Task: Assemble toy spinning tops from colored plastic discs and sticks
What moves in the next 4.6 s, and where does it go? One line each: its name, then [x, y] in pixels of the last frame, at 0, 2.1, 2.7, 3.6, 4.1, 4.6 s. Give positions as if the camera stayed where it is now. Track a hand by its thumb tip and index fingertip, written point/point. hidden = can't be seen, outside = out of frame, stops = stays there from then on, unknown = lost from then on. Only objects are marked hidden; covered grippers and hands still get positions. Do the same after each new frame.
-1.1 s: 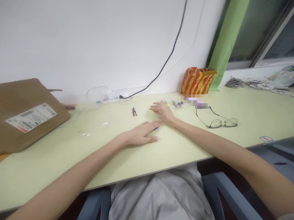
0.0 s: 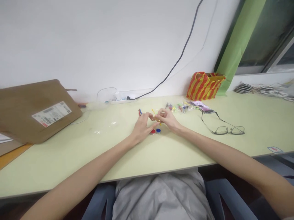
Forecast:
yellow plastic disc: [155, 118] hidden [150, 122] [154, 119] hidden hidden
yellow plastic stick: [153, 112] hidden hidden [154, 121] [154, 103] [142, 111]
right hand: [155, 116]/[159, 117] [153, 130]/[153, 132] [154, 126]/[153, 126] [157, 122]/[157, 122] [155, 105]/[154, 106] [143, 112]/[143, 112]

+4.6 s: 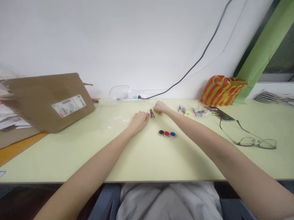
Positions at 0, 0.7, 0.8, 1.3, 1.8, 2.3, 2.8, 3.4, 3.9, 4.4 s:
yellow plastic disc: hidden [171, 122] [171, 122] [183, 131] [179, 133] stops
left hand: [149, 118]/[150, 117] [173, 127]/[172, 120] [174, 127]/[171, 120] [176, 135]/[179, 127] [177, 136]/[181, 133] [177, 135]/[179, 126] [172, 125]/[175, 117] [167, 121]/[168, 114] [167, 121]/[169, 115] [167, 121]/[167, 122]
right hand: [154, 112]/[154, 112] [173, 122]/[171, 120] [173, 122]/[171, 123] [185, 130]/[185, 130] [179, 132]/[180, 131] [178, 118]/[172, 114] [177, 122]/[172, 121] [178, 121]/[173, 121] [176, 122]/[175, 119] [176, 119]/[175, 119]

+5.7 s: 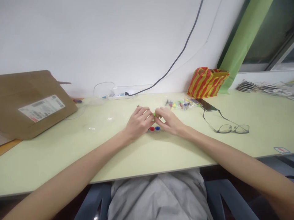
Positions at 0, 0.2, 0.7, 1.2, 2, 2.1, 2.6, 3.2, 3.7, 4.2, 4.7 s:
green plastic disc: [154, 116] [156, 115] [154, 114] [144, 119] [145, 126] [142, 132] [128, 109] [129, 111] [140, 115] [166, 109] [177, 112]
green plastic stick: hidden hidden hidden hidden [161, 115] [176, 95] [155, 104] [142, 109] stops
left hand: [154, 119]/[153, 121] [154, 119]/[153, 121] [155, 119]/[152, 121] [157, 121]/[154, 123] [164, 124]/[158, 124] [159, 127]/[154, 127] [137, 110]/[134, 113] [138, 112]/[136, 113] [154, 117]/[148, 118] [155, 121]/[155, 110] [161, 133]/[166, 128]
right hand: [156, 118]/[160, 120] [157, 118]/[161, 120] [157, 118]/[162, 120] [159, 120]/[163, 121] [164, 116]/[168, 116] [176, 101]/[179, 101] [155, 111]/[155, 111] [142, 106]/[141, 107] [150, 114]/[149, 114] [160, 110]/[160, 112] [171, 115]/[172, 115]

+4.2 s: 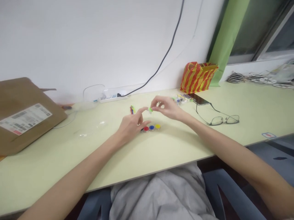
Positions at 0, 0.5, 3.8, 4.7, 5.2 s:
green plastic disc: [150, 110] [163, 111] hidden [163, 128] [163, 128]
white plastic disc: hidden [154, 106] [154, 106] [150, 111] [148, 113]
left hand: [148, 121]/[147, 110] [155, 132]/[160, 127] [152, 128]/[154, 128] [149, 122]/[149, 118] [150, 124]/[147, 104]
right hand: [152, 110]/[152, 111] [164, 113]/[165, 113] unknown

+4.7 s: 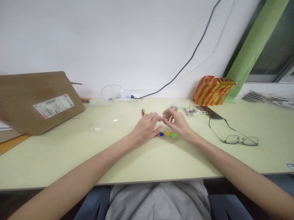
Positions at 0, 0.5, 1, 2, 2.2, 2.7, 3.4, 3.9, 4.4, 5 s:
white plastic disc: [163, 116] [161, 118] [161, 119] [161, 119] [161, 120] [161, 120] [160, 119] [171, 111] [173, 121] [178, 130]
white plastic stick: hidden [160, 123] [160, 123] hidden hidden [158, 123] [159, 123] [134, 104] hidden hidden
left hand: [161, 126]/[162, 122] [162, 128]/[162, 108] [161, 129]/[166, 115] [159, 123]/[159, 120] [158, 122]/[159, 121] [158, 122]/[155, 126] [157, 122]/[154, 126] [137, 108]/[136, 114] [149, 118]/[148, 123] [159, 124]/[159, 127]
right hand: [162, 119]/[163, 116] [162, 122]/[160, 118] [165, 125]/[160, 122] [162, 125]/[161, 122] [160, 125]/[160, 122] [160, 123]/[159, 123] [160, 123]/[161, 122] [169, 116]/[171, 114] [174, 125]/[173, 124] [179, 128]/[178, 128]

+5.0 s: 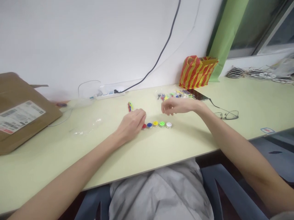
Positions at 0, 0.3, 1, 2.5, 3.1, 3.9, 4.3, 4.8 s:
left hand: [145, 117]/[146, 119] [126, 104]/[128, 108] [132, 107]/[133, 112] [126, 110]/[126, 112] [125, 111]/[126, 109] [127, 114]/[131, 109] [133, 111]/[132, 102] [137, 110]/[135, 105]
right hand: [166, 117]/[165, 117] [143, 132]/[133, 123] [144, 136]/[131, 132] [152, 112]/[146, 101] [158, 106]/[158, 110] [161, 112]/[166, 115] stops

